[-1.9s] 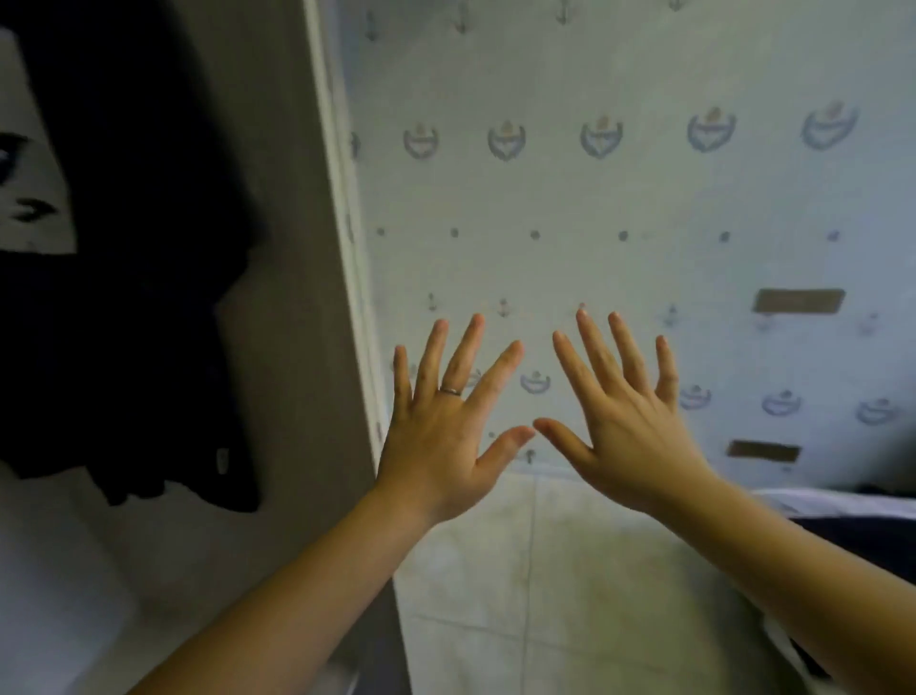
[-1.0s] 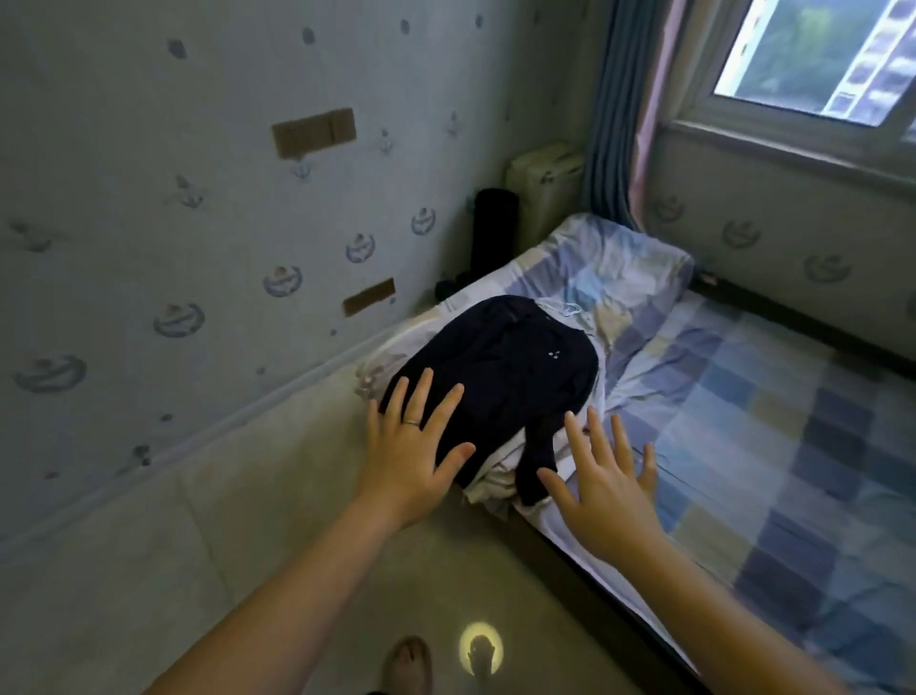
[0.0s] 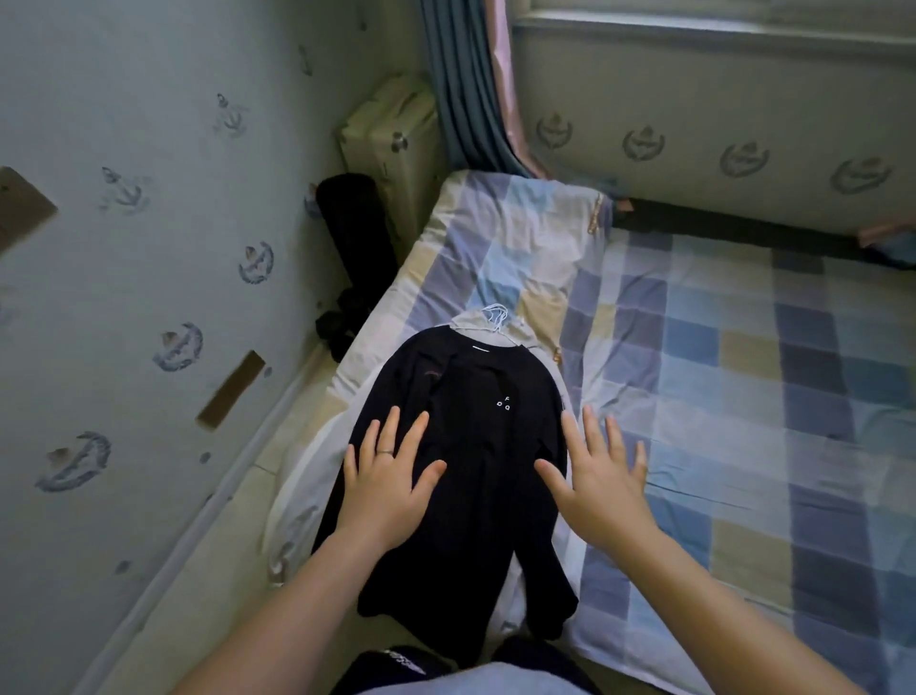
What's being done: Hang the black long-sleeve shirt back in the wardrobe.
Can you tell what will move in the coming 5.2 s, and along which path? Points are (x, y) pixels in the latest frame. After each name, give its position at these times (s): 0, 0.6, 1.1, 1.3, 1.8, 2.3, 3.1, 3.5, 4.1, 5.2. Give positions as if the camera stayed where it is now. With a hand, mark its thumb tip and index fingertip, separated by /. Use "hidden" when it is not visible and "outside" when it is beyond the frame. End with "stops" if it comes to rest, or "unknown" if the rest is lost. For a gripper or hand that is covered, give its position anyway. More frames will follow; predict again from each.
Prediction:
black long-sleeve shirt on hanger: (465, 473) (465, 473) (463, 418) (466, 411) (462, 399) (451, 427) outside hidden hidden hidden
left hand: (437, 457)/(421, 409) (447, 370)/(442, 347) (439, 331)/(436, 320) (439, 324)/(436, 324) (449, 291)/(449, 299) (478, 293)/(481, 296) outside unknown
right hand: (542, 455)/(568, 407) (517, 376)/(540, 360) (509, 364)/(527, 352) (522, 352)/(532, 341) (559, 334)/(556, 333) (618, 392)/(611, 387) unknown

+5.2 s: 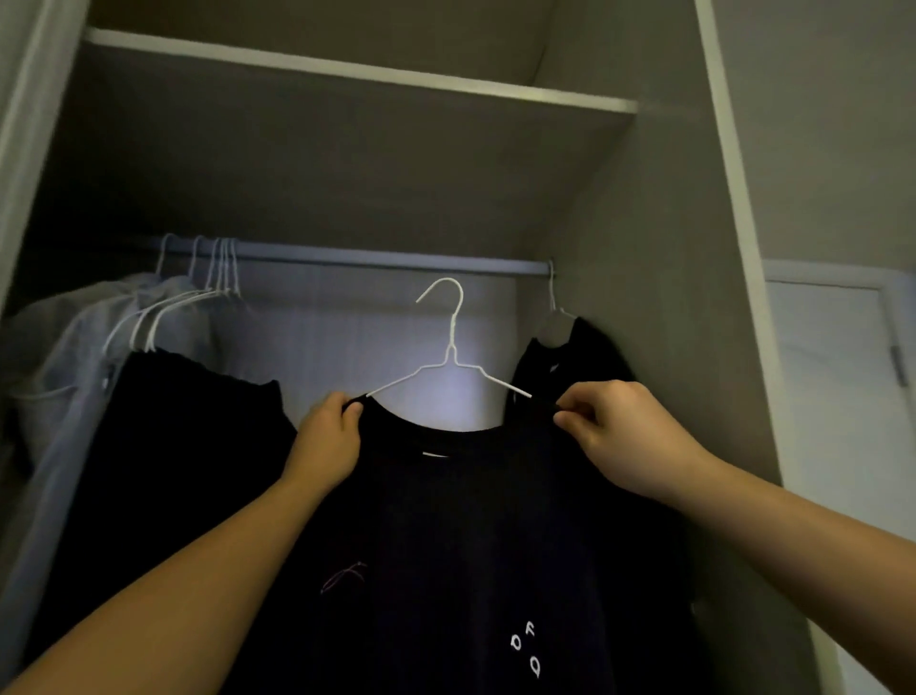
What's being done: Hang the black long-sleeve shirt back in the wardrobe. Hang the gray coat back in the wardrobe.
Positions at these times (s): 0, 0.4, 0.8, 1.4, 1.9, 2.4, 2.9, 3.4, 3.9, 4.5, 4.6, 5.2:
black long-sleeve shirt on hanger: (451, 573) (450, 451) (406, 410) (394, 442) (433, 454) (542, 456) (576, 462) (561, 511) (561, 511) hidden hidden hidden
left hand: (354, 403)/(356, 418) (386, 338)/(387, 351) (369, 306)/(370, 303) (388, 315)/(389, 305) (432, 316)/(424, 303) (533, 317)/(522, 309) (566, 324)/(554, 314) (591, 379)/(580, 338) outside unknown
right hand: (555, 413)/(551, 416) (507, 327)/(514, 335) (442, 280)/(447, 289) (410, 320)/(423, 305) (426, 384)/(437, 314) (538, 391)/(549, 322) (559, 399)/(573, 331) (601, 446)/(622, 382) outside unknown

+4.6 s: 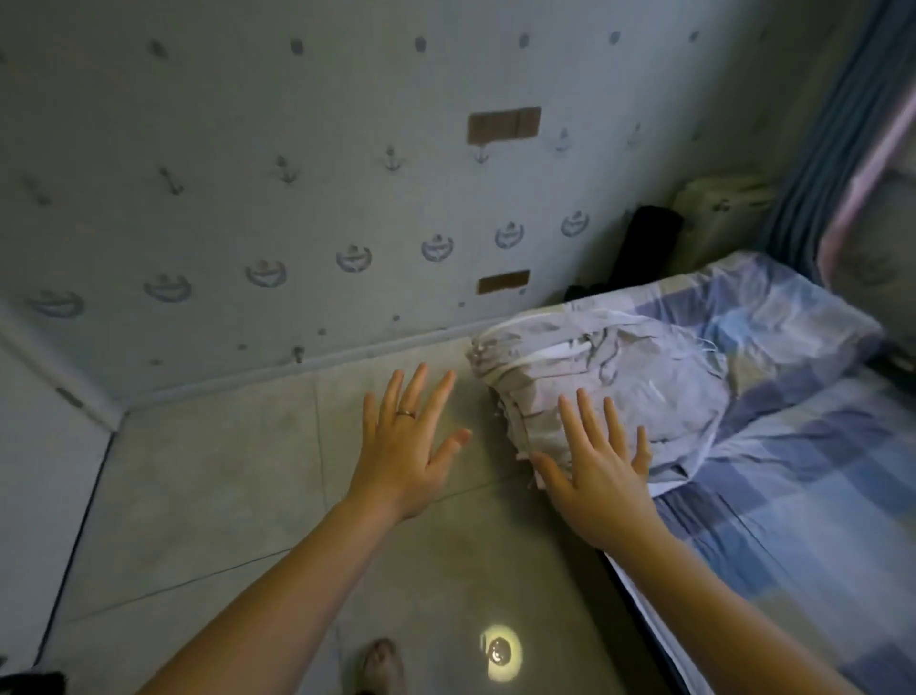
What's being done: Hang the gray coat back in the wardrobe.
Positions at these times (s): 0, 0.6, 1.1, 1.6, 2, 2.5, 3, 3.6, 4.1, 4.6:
gray zip-up coat on hanger: (630, 387) (630, 387) (630, 387) (630, 387) (630, 387) (631, 394) (648, 371) (644, 324) (683, 409) outside
left hand: (465, 426)/(451, 370) (577, 308)/(581, 287) (643, 284)/(648, 267) (663, 280)/(663, 276) (653, 313)/(652, 307) (665, 330)/(665, 327) (683, 302)/(679, 302) (713, 244)/(717, 246) (801, 305)/(791, 325) outside
right hand: (537, 450)/(565, 389) (627, 337)/(671, 328) (696, 310)/(736, 310) (705, 303)/(735, 306) (691, 337)/(714, 343) (697, 363)/(714, 367) (738, 347)/(735, 349) (751, 298)/(748, 295) (806, 407)/(802, 400) outside

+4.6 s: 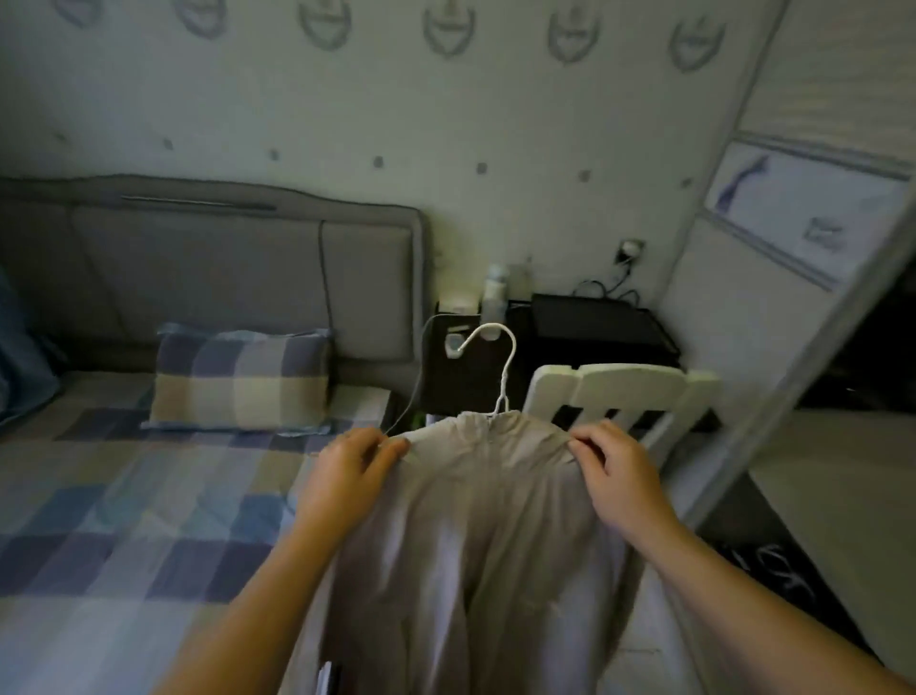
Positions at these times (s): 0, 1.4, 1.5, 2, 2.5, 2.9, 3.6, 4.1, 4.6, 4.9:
gray zip-up coat on hanger: (479, 559) outside outside outside outside outside outside outside hidden hidden
left hand: (404, 442)/(395, 460) outside outside outside outside outside outside unknown
right hand: (571, 441)/(563, 442) outside outside outside outside outside outside unknown

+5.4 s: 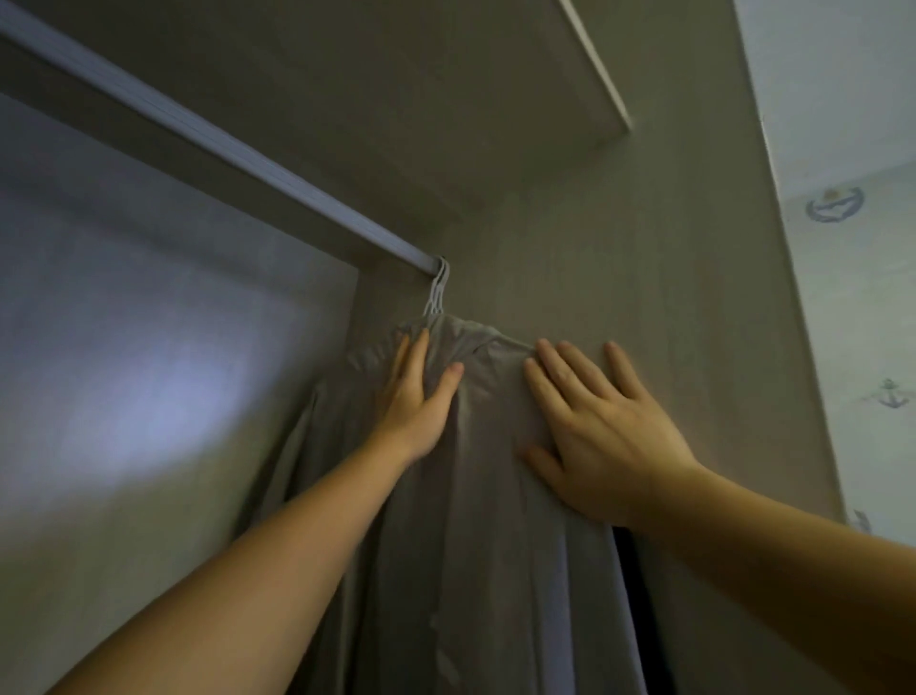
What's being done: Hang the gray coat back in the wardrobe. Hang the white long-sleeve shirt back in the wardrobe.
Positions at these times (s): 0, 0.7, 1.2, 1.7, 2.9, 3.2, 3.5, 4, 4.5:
gray zip-up coat on hanger: (472, 530) outside stops

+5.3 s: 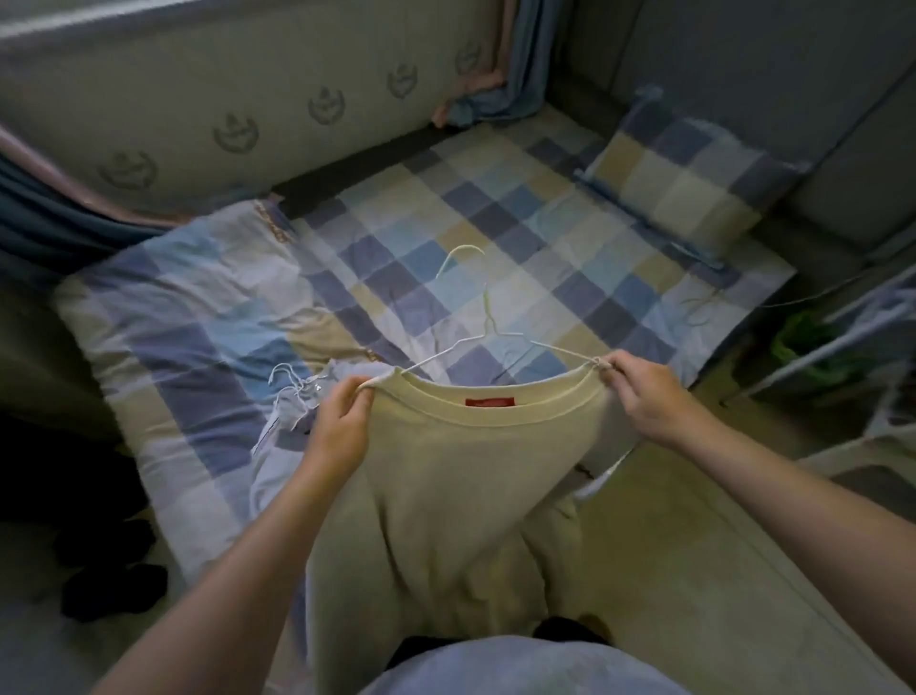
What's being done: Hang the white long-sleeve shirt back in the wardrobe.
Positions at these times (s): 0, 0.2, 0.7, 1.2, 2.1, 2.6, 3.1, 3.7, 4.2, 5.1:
white long-sleeve shirt on hanger: (458, 516) (539, 503) (847, 491) outside hidden hidden hidden hidden hidden hidden
left hand: (369, 389)/(387, 386) (506, 358)/(520, 362) outside outside unknown
right hand: (601, 370)/(598, 379) (749, 392)/(745, 407) outside outside unknown

